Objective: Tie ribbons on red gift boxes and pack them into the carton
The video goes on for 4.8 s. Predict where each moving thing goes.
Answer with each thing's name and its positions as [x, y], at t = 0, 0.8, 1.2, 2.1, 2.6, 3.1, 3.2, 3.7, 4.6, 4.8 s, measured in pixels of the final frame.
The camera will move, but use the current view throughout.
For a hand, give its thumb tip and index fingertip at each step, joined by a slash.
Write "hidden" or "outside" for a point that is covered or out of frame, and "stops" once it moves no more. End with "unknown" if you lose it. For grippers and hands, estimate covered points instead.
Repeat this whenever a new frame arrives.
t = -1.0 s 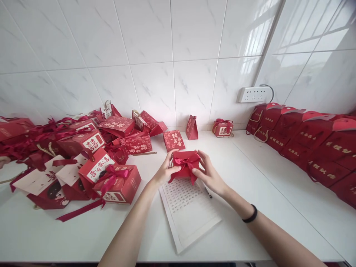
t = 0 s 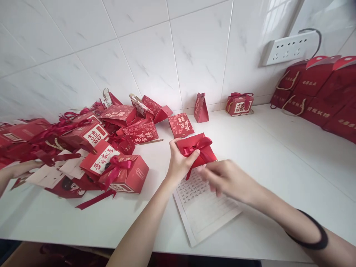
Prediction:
left hand: [198, 149]/[182, 141] [197, 148]/[181, 141] [198, 149]/[184, 141] [198, 149]/[184, 141] [197, 149]/[185, 140] [198, 148]/[188, 141] [192, 145]/[187, 145] [183, 142]/[183, 151] [183, 144]/[181, 154] [182, 145]/[180, 154]
right hand: [200, 166]/[209, 183] [195, 179]/[200, 186] [193, 187]/[200, 192] [214, 174]/[223, 181] [212, 162]/[223, 167] [209, 145]/[220, 153] [209, 146]/[220, 153] [210, 141]/[216, 151] stops

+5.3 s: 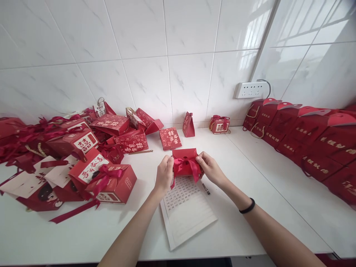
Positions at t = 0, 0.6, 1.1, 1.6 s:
plain red gift box with ribbon bow: [185, 162] [187, 163] [190, 160] [195, 164]
left hand: [173, 155]/[170, 167] [178, 158]/[172, 168] [187, 168]/[186, 173] [194, 195]/[178, 170]
right hand: [196, 155]/[200, 163] [192, 171]/[196, 147] [191, 174]/[204, 143] [198, 178]/[216, 145]

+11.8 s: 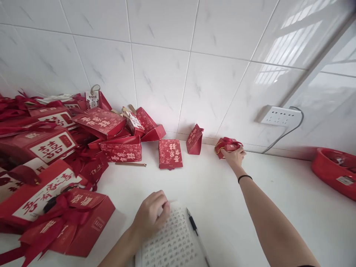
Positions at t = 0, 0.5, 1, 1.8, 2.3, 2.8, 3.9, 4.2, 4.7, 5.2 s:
red gift box with gold lettering and bow: [228, 148] [257, 235] outside outside outside outside outside outside outside outside
lined notepad with handwriting: [171, 246] [171, 246] [160, 239] [159, 262] stops
left hand: [166, 201]/[161, 214] [176, 217]/[175, 224] outside outside outside outside outside outside outside outside
right hand: [220, 150]/[238, 146] [243, 247]/[286, 228] outside outside outside outside outside outside outside unknown

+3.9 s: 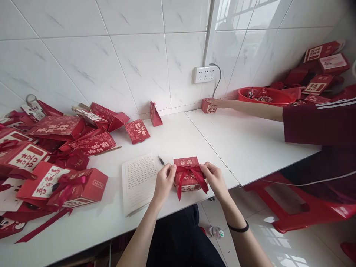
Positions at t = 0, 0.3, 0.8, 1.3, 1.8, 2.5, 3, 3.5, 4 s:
left hand: [176, 165]/[170, 176] [175, 164]/[170, 176] [187, 168]/[191, 168] [187, 168]/[189, 170] [187, 169]/[189, 170] [175, 160]/[174, 160] [178, 166]/[172, 176] [179, 167]/[172, 176] [189, 194]/[195, 200]
right hand: [201, 162]/[206, 175] [206, 162]/[205, 171] [198, 182]/[205, 196] [203, 196]/[212, 210] [172, 187]/[170, 201] [205, 165]/[209, 185] [200, 165]/[204, 176] [208, 167]/[205, 170] [190, 188]/[205, 158]

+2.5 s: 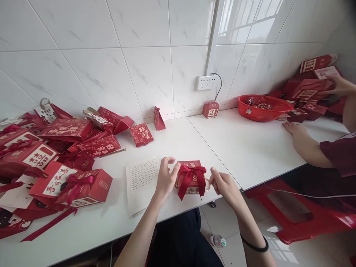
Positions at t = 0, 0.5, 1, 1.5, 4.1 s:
red gift box with gold lettering and bow: [190, 177] [191, 178] [192, 179] [192, 176] outside
left hand: [179, 162]/[177, 162] [182, 169]/[176, 178] [183, 169]/[176, 178] [194, 194]/[199, 200] unknown
right hand: [208, 167]/[211, 187] [203, 167]/[207, 178] [211, 169]/[208, 173] [193, 189]/[208, 160] unknown

